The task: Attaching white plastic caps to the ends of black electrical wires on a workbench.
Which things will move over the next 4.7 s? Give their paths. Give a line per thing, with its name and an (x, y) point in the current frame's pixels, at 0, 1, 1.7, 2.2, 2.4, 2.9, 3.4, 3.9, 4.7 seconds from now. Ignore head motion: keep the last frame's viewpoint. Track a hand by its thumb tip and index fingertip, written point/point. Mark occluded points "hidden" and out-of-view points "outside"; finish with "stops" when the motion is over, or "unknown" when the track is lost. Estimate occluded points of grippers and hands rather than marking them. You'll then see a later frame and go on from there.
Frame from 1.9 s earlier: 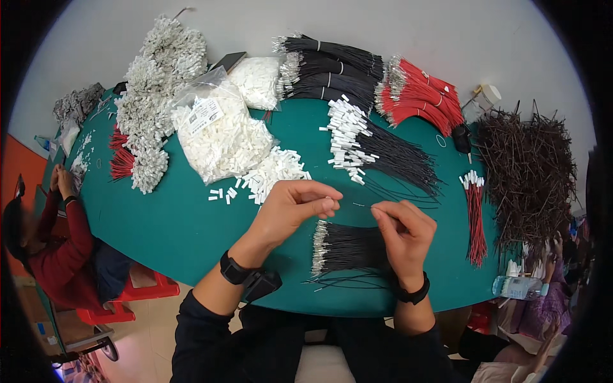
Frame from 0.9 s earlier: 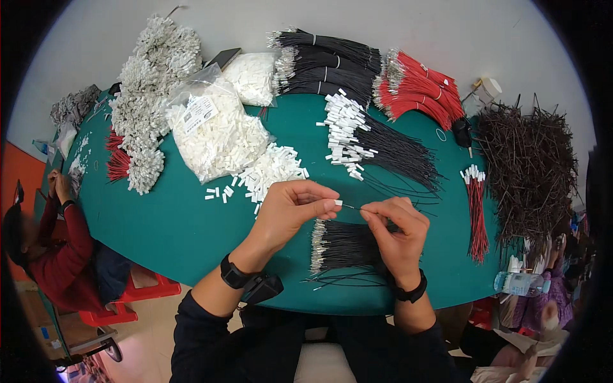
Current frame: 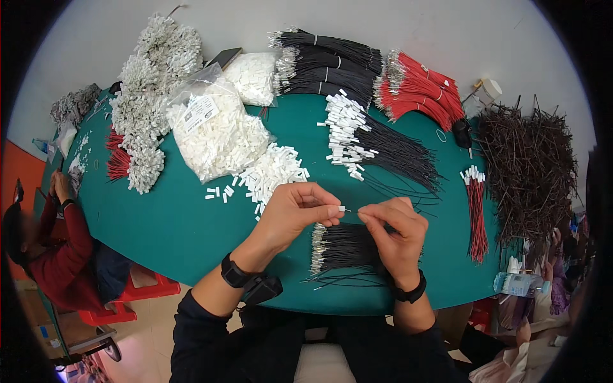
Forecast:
white plastic cap: hidden hidden hidden hidden (307, 206) (330, 201) (337, 206) stops
black wire with metal terminal: hidden hidden hidden (344, 237) (348, 231) (361, 210) (360, 210) (359, 210) (367, 206)
left hand: (335, 209)/(337, 204) (340, 212)/(341, 209) (296, 221)/(305, 210) (297, 211)/(300, 208) (303, 208)/(305, 204) (328, 205)/(335, 193) (333, 209)/(339, 201) stops
right hand: (363, 215)/(365, 208) (360, 218)/(362, 211) (347, 243)/(348, 234) (345, 242)/(349, 237) (350, 236)/(352, 231) (362, 215)/(366, 208) (363, 213)/(365, 207) (362, 215)/(364, 210) (368, 212)/(370, 208)

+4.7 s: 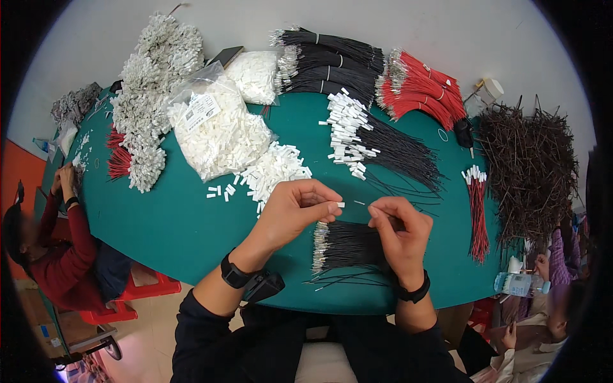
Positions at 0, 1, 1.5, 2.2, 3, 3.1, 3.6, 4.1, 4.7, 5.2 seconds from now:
black wire with metal terminal: (369, 205) (358, 212) (356, 215) hidden hidden hidden hidden hidden hidden hidden
white plastic cap: hidden hidden hidden hidden (325, 183) (329, 187) (331, 193) (342, 208) stops
left hand: (334, 206)/(338, 199) (338, 211)/(340, 204) (341, 214)/(343, 208) (302, 199)/(305, 189) (326, 191)/(330, 178) (328, 193)/(334, 181) (331, 198)/(333, 188) (337, 206)/(337, 204) stops
right hand: (370, 211)/(372, 207) (362, 216)/(366, 213) (359, 218)/(362, 215) (363, 225)/(362, 217) (367, 214)/(369, 207) (368, 212)/(370, 205) (365, 210)/(367, 204) (362, 213)/(364, 206) (364, 213)/(366, 204) (360, 216)/(362, 209)

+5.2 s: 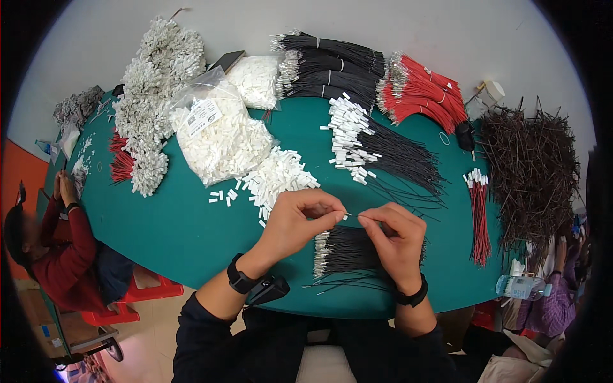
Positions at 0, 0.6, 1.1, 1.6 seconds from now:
white plastic cap: (345, 217) (342, 205) (340, 206) (344, 211)
left hand: (339, 214)/(340, 210) (333, 206)/(336, 199) (334, 210)/(336, 198) (338, 215)/(337, 206)

